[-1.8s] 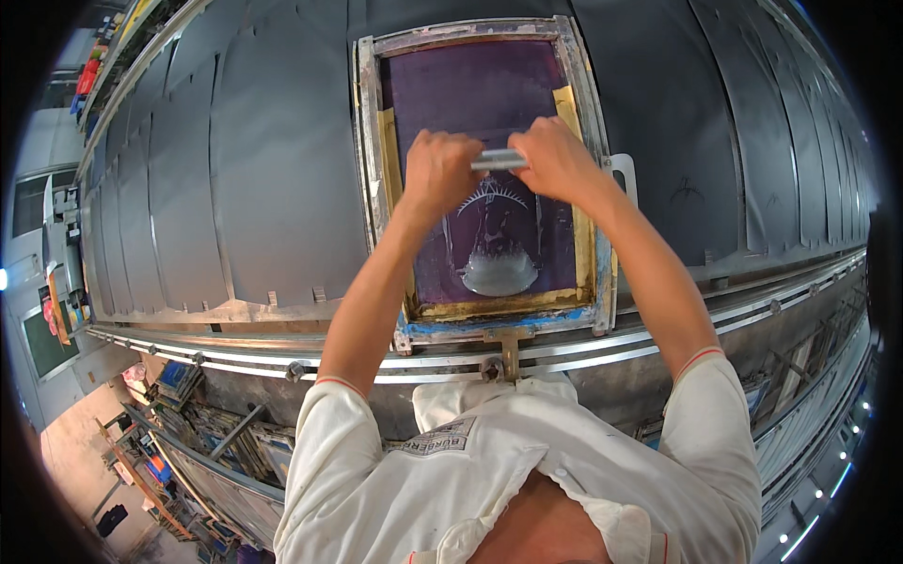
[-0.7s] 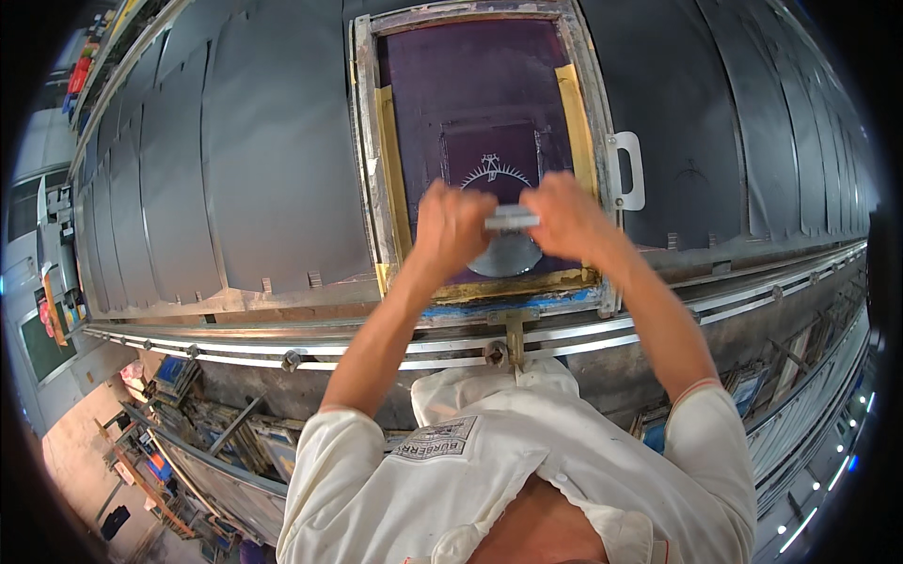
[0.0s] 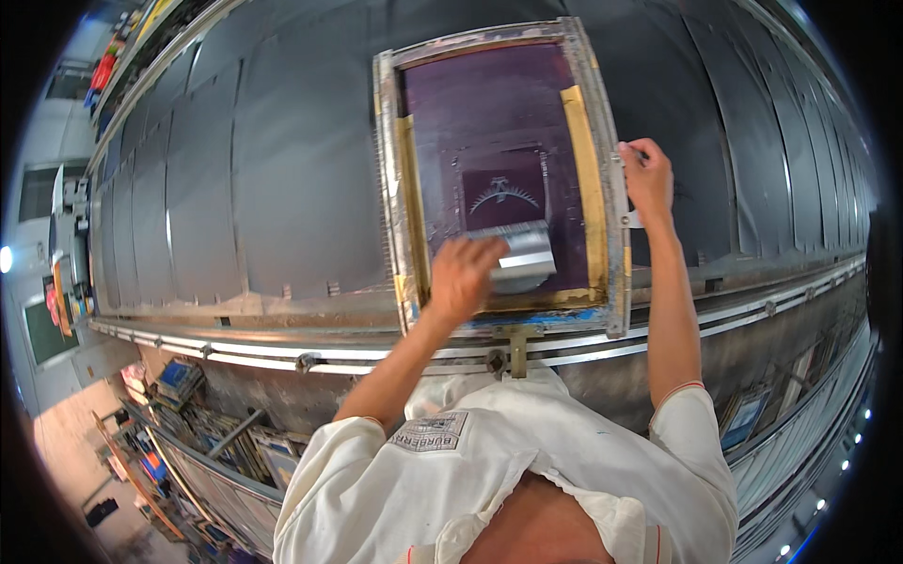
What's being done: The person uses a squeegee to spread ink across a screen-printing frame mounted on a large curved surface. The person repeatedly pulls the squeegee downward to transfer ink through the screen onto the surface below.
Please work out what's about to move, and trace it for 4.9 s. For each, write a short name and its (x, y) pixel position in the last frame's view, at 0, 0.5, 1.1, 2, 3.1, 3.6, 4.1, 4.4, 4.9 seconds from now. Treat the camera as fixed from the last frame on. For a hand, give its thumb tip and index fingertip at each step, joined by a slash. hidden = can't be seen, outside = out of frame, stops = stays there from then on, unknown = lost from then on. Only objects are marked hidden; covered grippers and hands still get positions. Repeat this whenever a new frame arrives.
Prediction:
metal-handled squeegee: (514, 255) (444, 253) (461, 187) (478, 168) (492, 204) (472, 178) (489, 267) (422, 275) (444, 248)
purple screen-printing frame: (497, 176) (428, 178) (430, 178) (430, 178) (430, 178) (454, 189) (462, 178) (406, 163) (421, 170)
left hand: (482, 269)/(502, 247) (433, 261)/(435, 245) (448, 206)/(442, 183) (465, 184)/(459, 169) (473, 218)/(470, 202) (454, 190)/(456, 170) (462, 288)/(475, 256) (400, 289)/(408, 267) (417, 262)/(429, 242)
right hand: (621, 146)/(625, 152) (555, 138)/(561, 144) (484, 172)/(499, 163) (499, 178)/(504, 170) (509, 214)/(514, 203) (589, 159)/(601, 158) (603, 143)/(604, 156) (540, 118)/(543, 128) (558, 138)/(563, 143)

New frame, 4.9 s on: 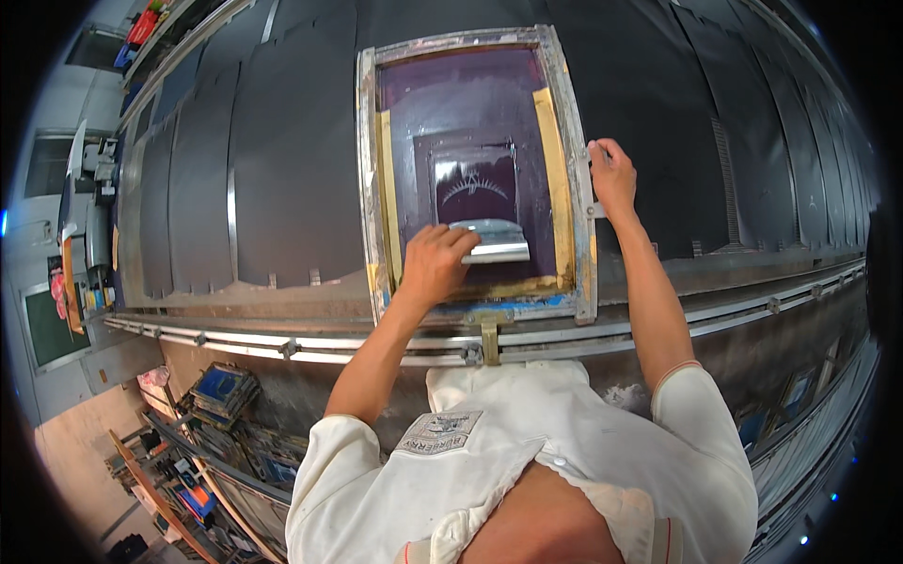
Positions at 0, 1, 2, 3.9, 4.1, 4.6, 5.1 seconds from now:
metal-handled squeegee: (488, 247) (497, 217) (497, 154) (465, 221) (474, 233) (473, 142) (483, 203)
purple screen-printing frame: (473, 172) (476, 176) (476, 176) (457, 148) (464, 162) stops
left hand: (460, 260)/(475, 241) (478, 231)/(484, 207) (482, 172)/(481, 150) (450, 234)/(450, 222) (459, 243)/(456, 229) (457, 158)/(453, 142) (464, 215)/(461, 201)
right hand: (592, 143)/(595, 146) (522, 225)/(526, 214) (518, 168)/(525, 157) (578, 120)/(581, 121) (583, 133)/(587, 135) (491, 159)/(501, 144) (505, 214)/(510, 201)

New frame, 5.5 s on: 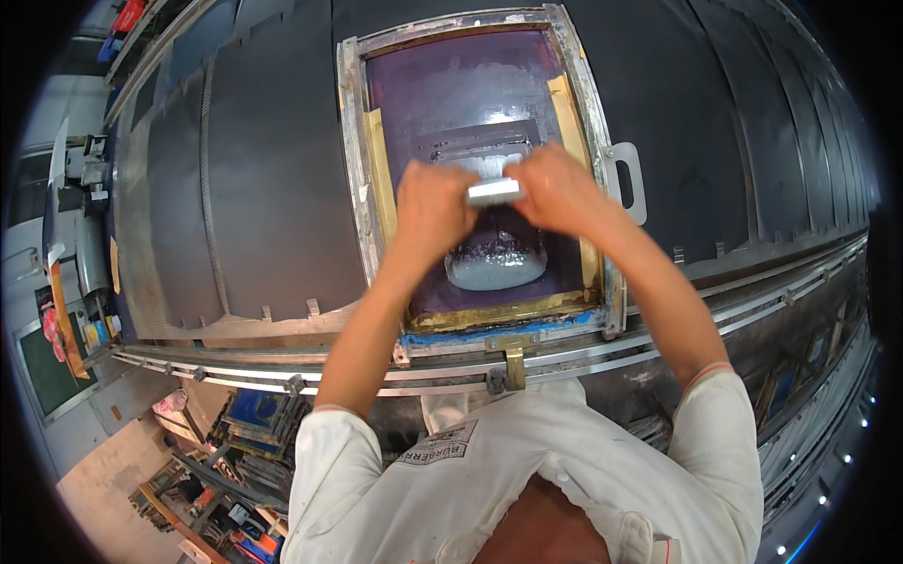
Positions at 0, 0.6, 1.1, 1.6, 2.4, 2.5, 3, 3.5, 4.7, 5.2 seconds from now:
metal-handled squeegee: (492, 192) (485, 136) (506, 248) (469, 136) (391, 219) (401, 216) (394, 87) (390, 216) (379, 85) (395, 250)
purple screen-printing frame: (477, 166) (477, 166) (477, 166) (466, 166) (382, 127) (390, 124) (412, 137) stops
left hand: (472, 204)/(476, 190) (471, 158)/(468, 138) (485, 253)/(488, 234) (455, 159)/(457, 142) (387, 230)/(387, 218) (392, 228)/(391, 217) (382, 108)/(379, 94) (372, 215)/(368, 208) (367, 105)/(364, 95) (377, 250)/(373, 243)
right hand: (520, 200)/(519, 187) (511, 153)/(517, 139) (523, 252)/(525, 233) (598, 124)/(602, 131) (509, 92)/(515, 96) (516, 90)/(521, 94) (412, 96)/(425, 80) (412, 216)/(413, 202) (401, 99)/(407, 86) (408, 253)/(409, 226)

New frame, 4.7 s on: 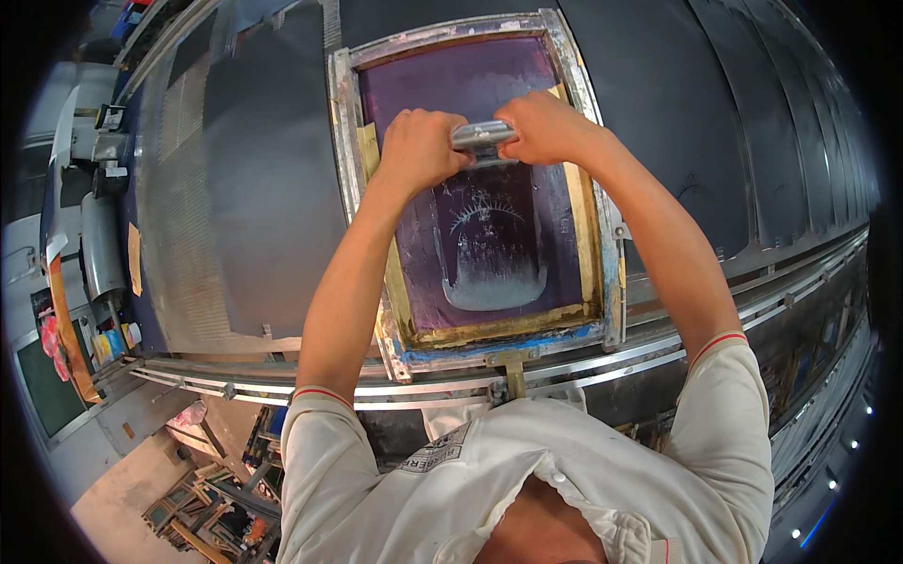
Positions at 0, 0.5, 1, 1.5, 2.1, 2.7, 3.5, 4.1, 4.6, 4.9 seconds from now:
metal-handled squeegee: (481, 135) (502, 333) (505, 231) (481, 371) (460, 308) (441, 277) (446, 313) (416, 160) (453, 341) (469, 365)
purple screen-printing frame: (474, 180) (474, 180) (482, 200) (435, 199) (441, 206) (435, 200) (435, 200) (435, 200) (435, 200) (437, 207)
left hand: (467, 159)/(462, 146) (480, 332)/(478, 326) (479, 253)/(484, 236) (458, 389)/(466, 373) (452, 323)/(443, 306) (425, 292)/(419, 280) (409, 316)/(420, 304) (402, 184)/(395, 170) (422, 338)/(429, 324) (444, 380)/(454, 362)
right hand: (508, 156)/(513, 140) (518, 338)/(520, 308) (635, 192)/(636, 192) (626, 216)/(622, 211) (604, 183)/(613, 176) (465, 290)/(474, 275) (477, 310)/(465, 297) (445, 177)/(451, 163) (472, 340)/(476, 310) (613, 191)/(620, 189)

